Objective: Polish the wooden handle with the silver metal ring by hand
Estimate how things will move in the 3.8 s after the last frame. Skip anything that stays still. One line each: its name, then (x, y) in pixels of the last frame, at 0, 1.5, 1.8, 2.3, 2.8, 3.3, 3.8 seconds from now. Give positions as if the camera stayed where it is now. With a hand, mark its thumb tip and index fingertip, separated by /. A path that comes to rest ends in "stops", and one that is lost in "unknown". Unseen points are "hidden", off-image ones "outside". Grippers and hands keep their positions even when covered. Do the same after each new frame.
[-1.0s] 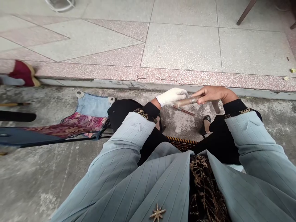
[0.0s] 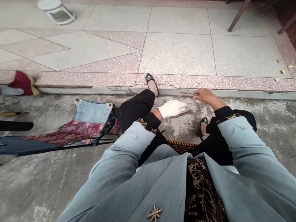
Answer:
wooden handle with silver band: (194, 95) (192, 98) (185, 110) (193, 91) (188, 114) (191, 89) (187, 94)
left hand: (185, 109)/(184, 111) (183, 102)/(181, 103) (180, 100)/(181, 101) (185, 108)/(183, 112) (182, 104)/(181, 106) (185, 104)/(184, 108) unknown
right hand: (193, 98)/(193, 97) (193, 101)/(193, 100) (188, 112)/(184, 111) (192, 95)/(193, 94) (191, 114)/(190, 114) (190, 93)/(192, 92) (187, 99)/(184, 100)

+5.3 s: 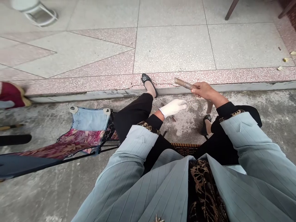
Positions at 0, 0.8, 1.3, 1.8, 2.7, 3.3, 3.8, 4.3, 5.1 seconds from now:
wooden handle with silver band: (193, 88) (196, 85) (190, 106) (197, 86) (195, 89) (191, 99) (195, 89) (192, 96) (200, 85)
left hand: (187, 106)/(186, 110) (189, 103)/(190, 106) (185, 106)/(185, 109) (188, 107)/(187, 111) (187, 106)/(186, 109) (189, 111)/(186, 113) (188, 106)/(187, 110) (188, 110)/(187, 113) (187, 100)/(188, 102)
right hand: (191, 91)/(190, 91) (193, 90)/(192, 89) (192, 109)/(190, 108) (195, 90)/(194, 91) (195, 94)/(191, 93) (194, 102)/(193, 102) (195, 94)/(192, 94) (193, 99)/(192, 97) (196, 88)/(198, 89)

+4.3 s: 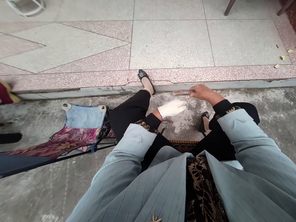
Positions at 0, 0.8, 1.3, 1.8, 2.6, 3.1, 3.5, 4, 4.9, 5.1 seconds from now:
wooden handle with silver band: (190, 93) (198, 82) (192, 97) (195, 84) (189, 107) (197, 82) (192, 92) (192, 90) (189, 107) (192, 92)
left hand: (186, 108)/(185, 110) (185, 97)/(186, 99) (185, 102)/(184, 102) (180, 94)/(183, 94) (181, 104)/(183, 104) (185, 102)/(186, 104) (186, 107)/(185, 109) unknown
right hand: (191, 96)/(190, 95) (194, 85)/(196, 86) (193, 100)/(192, 99) (194, 87)/(192, 86) (195, 107)/(192, 106) (195, 85)/(193, 84) (193, 96)/(192, 95) (194, 96)/(189, 94) (195, 109)/(189, 108) (195, 97)/(188, 94)

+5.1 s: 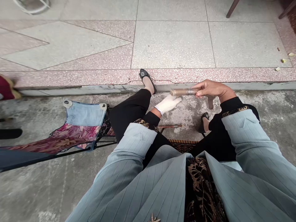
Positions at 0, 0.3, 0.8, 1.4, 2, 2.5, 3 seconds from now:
wooden handle with silver band: (193, 92) (193, 88) (190, 101) (194, 86) (194, 94) (190, 100) (192, 80)
left hand: (182, 99)/(182, 102) (186, 105)/(185, 108) (182, 102)/(182, 105) (187, 106)/(186, 109) (183, 101)/(184, 103) (183, 105)/(182, 108) (183, 104)/(180, 106)
right hand: (196, 97)/(189, 93) (193, 93)/(191, 91) (194, 105)/(189, 103) (194, 90)/(193, 88) (196, 98)/(189, 96) (194, 103)/(193, 102) (191, 85)/(190, 85)

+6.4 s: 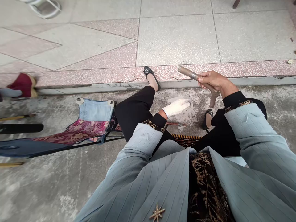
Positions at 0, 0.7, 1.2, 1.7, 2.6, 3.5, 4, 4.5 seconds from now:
wooden handle with silver band: (198, 78) (193, 108) (201, 78) (195, 101) (199, 82) (196, 84) (195, 88) (197, 85)
silver metal ring: (188, 104) (188, 104) (189, 103) hidden hidden hidden hidden (184, 98)
left hand: (191, 104)/(191, 108) (181, 92)/(182, 98) (192, 102)/(190, 108) (186, 100)/(185, 100) (192, 106)/(189, 109) (187, 97)/(185, 102) unknown
right hand: (195, 80)/(194, 81) (200, 109)/(196, 108) (198, 81)/(197, 80) (198, 103)/(198, 102) (199, 87)/(200, 84) (195, 88)/(191, 86) (195, 92)/(194, 91) (199, 90)/(194, 89)

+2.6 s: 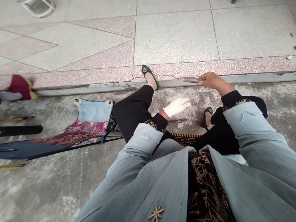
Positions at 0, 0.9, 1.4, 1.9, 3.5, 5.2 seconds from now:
wooden handle with silver band: (198, 80) (194, 82) (193, 86) (195, 83) (195, 86) (193, 91)
left hand: (191, 104)/(188, 108) (186, 95)/(183, 101) unknown
right hand: (198, 85)/(198, 82) (194, 86)/(189, 84) (193, 90)/(193, 89) (197, 88)/(193, 88) (196, 90)/(197, 90) (193, 94)/(190, 94)

